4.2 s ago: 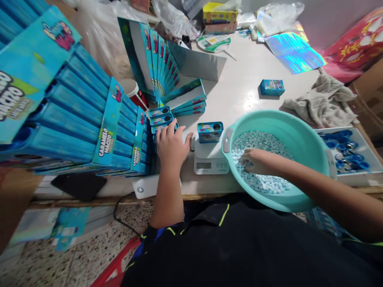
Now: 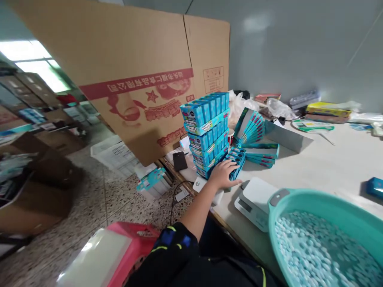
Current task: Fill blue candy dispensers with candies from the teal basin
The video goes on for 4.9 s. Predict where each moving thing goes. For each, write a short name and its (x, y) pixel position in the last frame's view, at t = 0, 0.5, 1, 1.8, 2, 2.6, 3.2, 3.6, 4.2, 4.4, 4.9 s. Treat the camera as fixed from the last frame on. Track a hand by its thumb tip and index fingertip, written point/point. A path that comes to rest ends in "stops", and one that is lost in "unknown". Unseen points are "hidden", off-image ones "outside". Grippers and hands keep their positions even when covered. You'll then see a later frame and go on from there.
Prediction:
small blue dispenser cap: hidden hidden hidden (250, 170) (296, 196) outside (329, 282) (249, 146) (247, 145) hidden hidden
small blue dispenser cap: hidden hidden (355, 261) (331, 246) (357, 254) outside hidden outside outside outside hidden
left hand: (242, 183)/(240, 167) (233, 169)/(232, 161) (299, 230)/(306, 203) (249, 171)/(248, 170) (294, 197)/(291, 195) outside outside (251, 150)/(249, 148) (251, 148)/(248, 145) (251, 150)/(248, 146) (245, 148)/(247, 147)

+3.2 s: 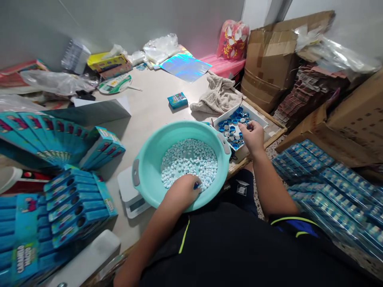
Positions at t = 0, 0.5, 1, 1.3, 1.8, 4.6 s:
small blue dispenser cap: (196, 186) (49, 193) (64, 182) hidden hidden hidden
small blue dispenser cap: (250, 127) (242, 138) (243, 138) (243, 139) (246, 138) hidden
left hand: (198, 189)/(202, 187) (60, 192)/(54, 191) (74, 179)/(68, 179) (77, 181)/(70, 181) (66, 189)/(71, 181) (42, 219)/outside
right hand: (238, 124)/(244, 130) (236, 136)/(240, 138) (235, 136)/(240, 140) (236, 139)/(241, 140) (239, 138)/(245, 140) (232, 139)/(233, 138)

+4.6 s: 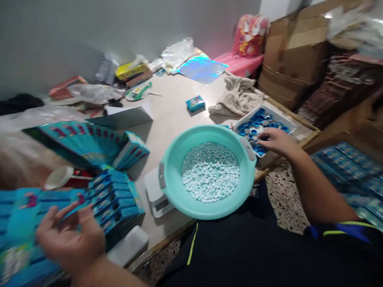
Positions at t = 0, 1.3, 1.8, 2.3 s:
left hand: (96, 210)/(60, 205) (110, 195)/(113, 189) (122, 191)/(110, 183) (111, 190)/(110, 181)
right hand: (256, 142)/(257, 140) (221, 161)/(211, 155) unknown

